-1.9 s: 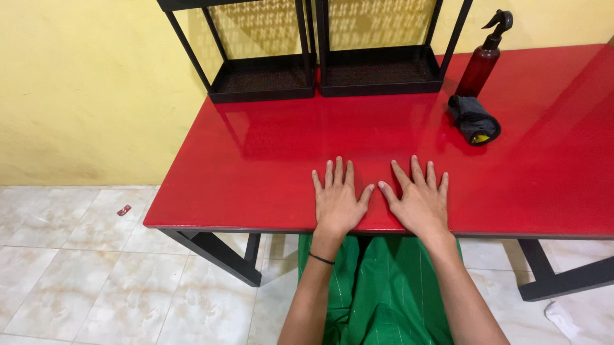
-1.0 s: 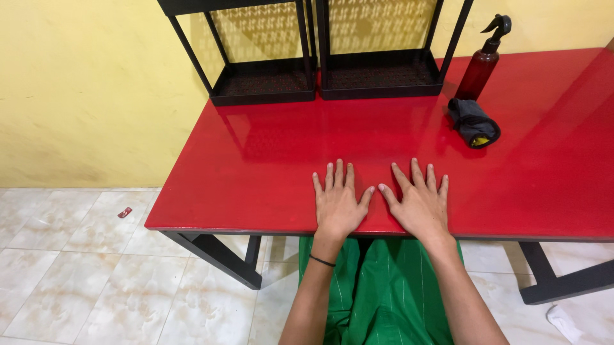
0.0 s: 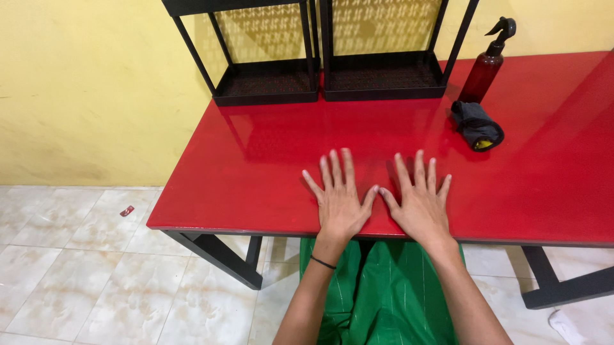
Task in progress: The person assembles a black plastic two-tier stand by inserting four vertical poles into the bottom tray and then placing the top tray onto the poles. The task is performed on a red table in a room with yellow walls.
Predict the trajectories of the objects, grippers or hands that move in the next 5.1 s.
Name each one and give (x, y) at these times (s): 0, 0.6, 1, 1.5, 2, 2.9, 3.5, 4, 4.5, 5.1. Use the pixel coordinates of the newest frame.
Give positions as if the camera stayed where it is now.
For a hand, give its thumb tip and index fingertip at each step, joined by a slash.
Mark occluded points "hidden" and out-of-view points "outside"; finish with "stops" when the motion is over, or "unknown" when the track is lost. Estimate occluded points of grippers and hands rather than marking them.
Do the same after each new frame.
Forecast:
black plastic two-tier stand: (389, 44) (389, 44) (389, 44) (389, 44) (391, 13) (396, 57) (394, 63) (394, 65) (390, 61) (367, 87)
left hand: (376, 188)/(342, 151) (373, 190)/(342, 165) (366, 166)/(350, 143) (360, 114)/(347, 86) (358, 113)/(343, 87) (356, 178)/(335, 138) (355, 186)/(333, 145) (354, 186)/(331, 147) (362, 188)/(335, 151) (436, 221)/(420, 173)
right hand: (381, 190)/(401, 155) (383, 192)/(394, 170) (384, 173)/(390, 152) (386, 117)/(394, 90) (387, 111)/(400, 84) (394, 169)/(403, 134) (393, 175)/(402, 140) (392, 176)/(402, 141) (398, 170)/(405, 135) (408, 126)/(413, 102)

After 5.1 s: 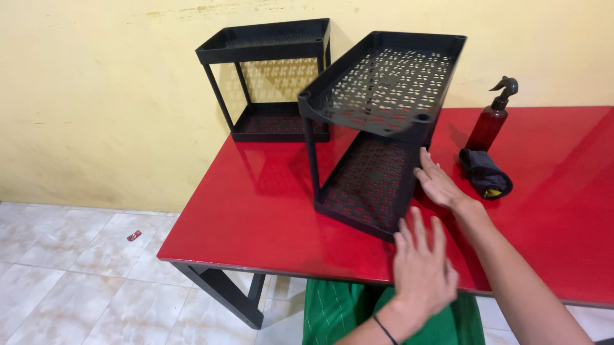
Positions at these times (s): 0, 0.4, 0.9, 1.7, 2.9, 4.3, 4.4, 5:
black plastic two-tier stand: (379, 134) (383, 135) (383, 136) (389, 125) stops
left hand: (447, 266)/(430, 218) (464, 270)/(448, 220) (432, 232)/(444, 193) (426, 129)/(410, 106) (416, 150)/(418, 85) (442, 133)/(477, 95) (440, 131)/(475, 95) (437, 130)/(472, 98)
right hand: (418, 168)/(422, 146) (411, 160)/(415, 143) (438, 146)/(425, 140) (456, 128)/(444, 139) (455, 129)/(444, 137) (458, 128)/(442, 141) stops

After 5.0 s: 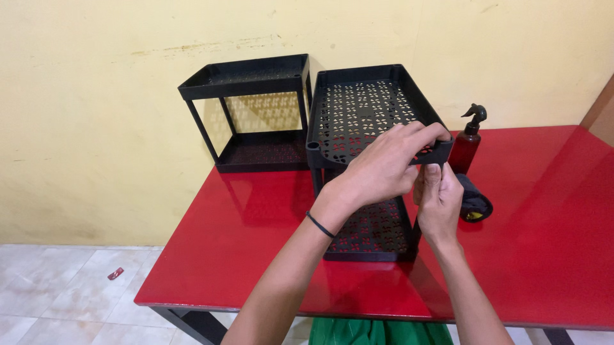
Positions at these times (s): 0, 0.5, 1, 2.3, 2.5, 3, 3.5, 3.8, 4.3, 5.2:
left hand: (414, 169)/(445, 139) (415, 170)/(446, 139) (432, 169)/(445, 137) (267, 299)/(219, 251) (310, 297)/(269, 241) (425, 179)/(429, 139) (408, 170)/(413, 143) (411, 169)/(415, 144) (410, 167)/(411, 143) (319, 172)/(302, 156)
right hand: (436, 165)/(421, 178) (435, 165)/(420, 176) (436, 165)/(418, 167) (439, 164)/(429, 177) (434, 162)/(426, 177) (423, 159)/(416, 169) (430, 161)/(419, 177) (431, 161)/(420, 177) (432, 161)/(413, 169) (425, 158)/(422, 181)

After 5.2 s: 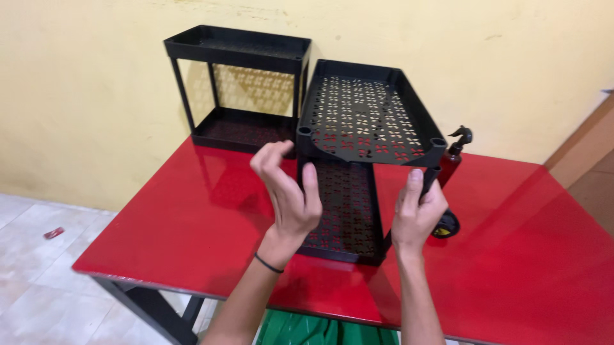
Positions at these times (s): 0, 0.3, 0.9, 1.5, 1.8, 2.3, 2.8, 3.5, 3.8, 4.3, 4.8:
black plastic two-tier stand: (357, 159) (355, 161) (356, 165) (345, 154) (340, 155) (345, 154) (326, 157) (325, 162) (329, 155) stops
left hand: (314, 167)/(299, 147) (301, 167)/(310, 172) (324, 193)/(330, 204) (359, 194)/(379, 209) (384, 207)/(387, 207) (362, 240)/(343, 217) (375, 244)/(351, 215) (475, 293)/(485, 265) (491, 296)/(493, 249) (420, 171)/(445, 130) (395, 162)/(449, 139)
right hand: (416, 171)/(408, 194) (408, 173)/(399, 178) (429, 167)/(421, 174) (429, 140)/(429, 136) (452, 169)/(444, 162) (415, 177)/(417, 168) (439, 166)/(428, 168) (436, 158)/(426, 159) (446, 155)/(435, 158) (431, 161)/(423, 156) (437, 160)/(421, 163)

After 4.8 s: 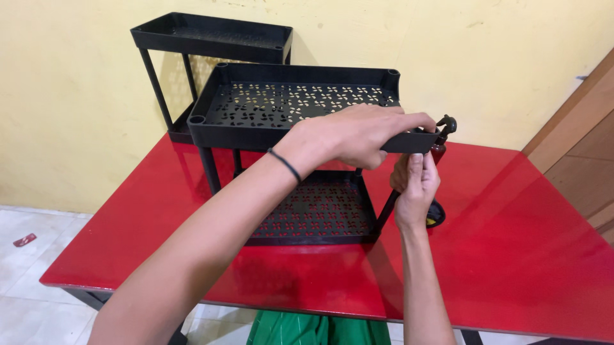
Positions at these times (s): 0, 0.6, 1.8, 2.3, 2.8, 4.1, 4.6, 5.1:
black plastic two-tier stand: (305, 151) (304, 152) (302, 156) (305, 149) (297, 160) (297, 158) (301, 159) (293, 159)
left hand: (377, 157)/(431, 131) (373, 155)/(425, 134) (378, 157)/(423, 131) (384, 153)/(427, 134) (393, 153)/(427, 113) (198, 154)/(206, 136) (196, 154)/(212, 157) (186, 162)/(203, 156)
right hand: (419, 153)/(403, 156) (414, 152)/(398, 158) (412, 151)/(397, 159) (410, 153)/(395, 160) (417, 148)/(402, 171) (368, 122)/(364, 116) (372, 130)/(368, 121) (455, 126)/(436, 122)

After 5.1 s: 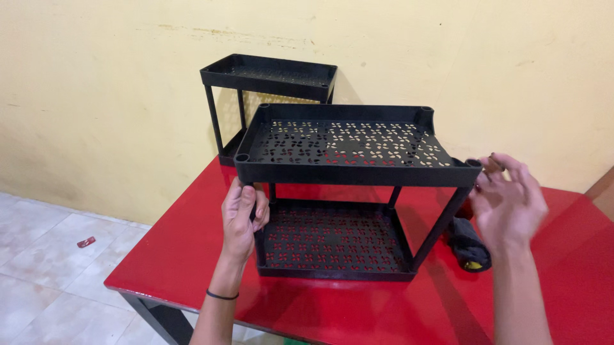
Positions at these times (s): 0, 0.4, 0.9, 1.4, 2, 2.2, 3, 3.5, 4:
black plastic two-tier stand: (343, 190) (334, 190) (395, 214) (406, 193) (399, 179) (401, 179) (396, 181) stops
left hand: (246, 186)/(261, 182) (277, 213)/(281, 214) (420, 312)/(437, 275) (351, 186)/(343, 164) (355, 175)/(359, 178) (356, 176)/(359, 179) (338, 162)/(358, 150) (339, 147)/(353, 168) (368, 205)/(392, 200)
right hand: (516, 168)/(494, 162) (418, 242)/(421, 224) (453, 252)/(489, 225) (460, 212)/(487, 197) (456, 191)/(474, 175) (454, 190)/(472, 176) (464, 193)/(461, 181) (470, 188)/(453, 203) (502, 182)/(473, 189)

